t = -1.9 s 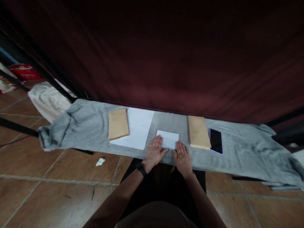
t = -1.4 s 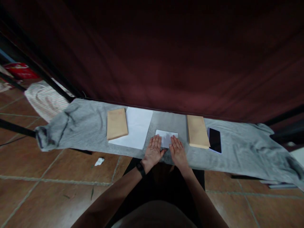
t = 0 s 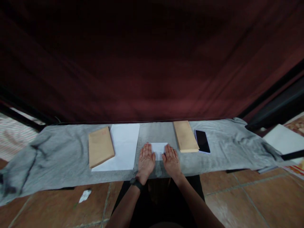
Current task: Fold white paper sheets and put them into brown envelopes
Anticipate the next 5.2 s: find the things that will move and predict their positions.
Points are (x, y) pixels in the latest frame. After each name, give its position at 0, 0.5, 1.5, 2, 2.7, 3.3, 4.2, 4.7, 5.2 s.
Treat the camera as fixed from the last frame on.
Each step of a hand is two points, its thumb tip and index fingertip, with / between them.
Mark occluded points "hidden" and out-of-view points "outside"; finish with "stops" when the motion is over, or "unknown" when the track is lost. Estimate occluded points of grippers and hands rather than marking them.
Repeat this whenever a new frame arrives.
left hand: (153, 154)/(150, 145) (152, 155)/(151, 146) (149, 155)/(148, 146) (149, 152)/(148, 145) (150, 154)/(150, 150) (145, 150)/(146, 143) (158, 163)/(160, 152) (152, 163)/(150, 152) (163, 158)/(163, 147)
right hand: (164, 155)/(166, 146) (155, 153)/(154, 146) (161, 160)/(162, 151) (159, 161)/(159, 150) (169, 151)/(167, 149) (171, 155)/(168, 150) (159, 156)/(156, 149) (165, 159)/(164, 148) (167, 158)/(166, 149)

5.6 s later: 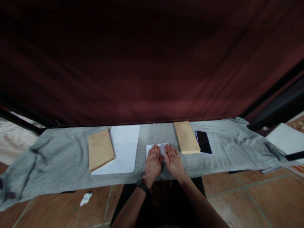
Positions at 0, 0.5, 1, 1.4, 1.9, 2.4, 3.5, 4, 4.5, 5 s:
left hand: (160, 157)/(159, 147) (156, 156)/(154, 146) (153, 155)/(150, 146) (161, 164)/(159, 153) (156, 168)/(159, 155) (157, 169)/(153, 157) (165, 174)/(162, 161) (166, 174)/(163, 161) (162, 165)/(160, 155) (158, 155)/(156, 146)
right hand: (165, 156)/(163, 147) (161, 155)/(160, 146) (165, 155)/(167, 145) (165, 154)/(167, 145) (160, 168)/(159, 156) (164, 167)/(164, 155) (163, 165)/(158, 156) (164, 161)/(161, 152) (165, 159)/(164, 149) (165, 158)/(164, 149)

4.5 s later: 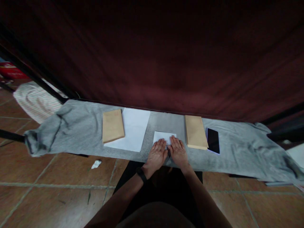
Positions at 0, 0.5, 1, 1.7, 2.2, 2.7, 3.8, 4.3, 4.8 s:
left hand: (166, 152)/(166, 143) (164, 142)/(163, 133) (161, 142)/(160, 133) (161, 142)/(161, 133) (163, 142)/(161, 133) (163, 142)/(161, 133) (166, 157)/(169, 147) (160, 157)/(162, 147) (158, 157)/(158, 146)
right hand: (170, 147)/(170, 138) (170, 146)/(170, 138) (167, 143)/(167, 136) (167, 142)/(169, 134) (175, 143)/(176, 136) (167, 153)/(168, 143) (171, 153)/(173, 144) (165, 155)/(164, 146) (171, 155)/(172, 145)

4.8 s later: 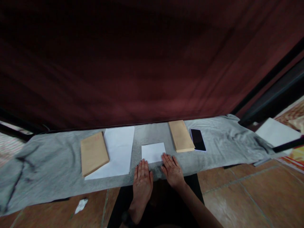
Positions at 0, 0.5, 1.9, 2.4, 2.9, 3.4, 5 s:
left hand: (149, 173)/(147, 161) (160, 158)/(158, 149) (154, 156)/(149, 147) (153, 156)/(150, 147) (154, 156)/(150, 147) (154, 157)/(149, 147) (144, 153)/(142, 146)
right hand: (163, 167)/(161, 156) (164, 166)/(161, 157) (161, 152)/(162, 143) unknown

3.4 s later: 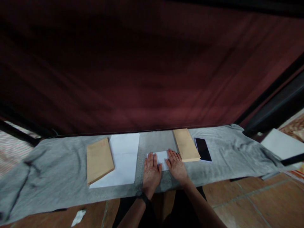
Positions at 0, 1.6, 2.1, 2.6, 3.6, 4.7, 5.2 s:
folded white paper: (159, 161) (158, 163) (155, 158) (159, 170) (159, 160) stops
left hand: (159, 165)/(155, 155) (149, 161)/(147, 154) (151, 166)/(149, 165) (154, 169)/(153, 168) unknown
right hand: (167, 161)/(168, 152) (166, 162)/(166, 153) (171, 165)/(170, 157) (167, 165)/(165, 166) (168, 161)/(167, 154) (166, 171)/(168, 160) (160, 161)/(159, 153)

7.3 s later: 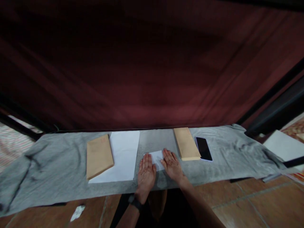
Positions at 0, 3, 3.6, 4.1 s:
brown envelope: (99, 156) (99, 156) (93, 158) (119, 169)
left hand: (152, 166)/(150, 155) (143, 164)/(142, 153) (91, 171)/(81, 170) (124, 182)/(119, 186)
right hand: (163, 161)/(163, 152) (169, 162)/(170, 163) (170, 162)/(171, 159) (143, 174)/(142, 171)

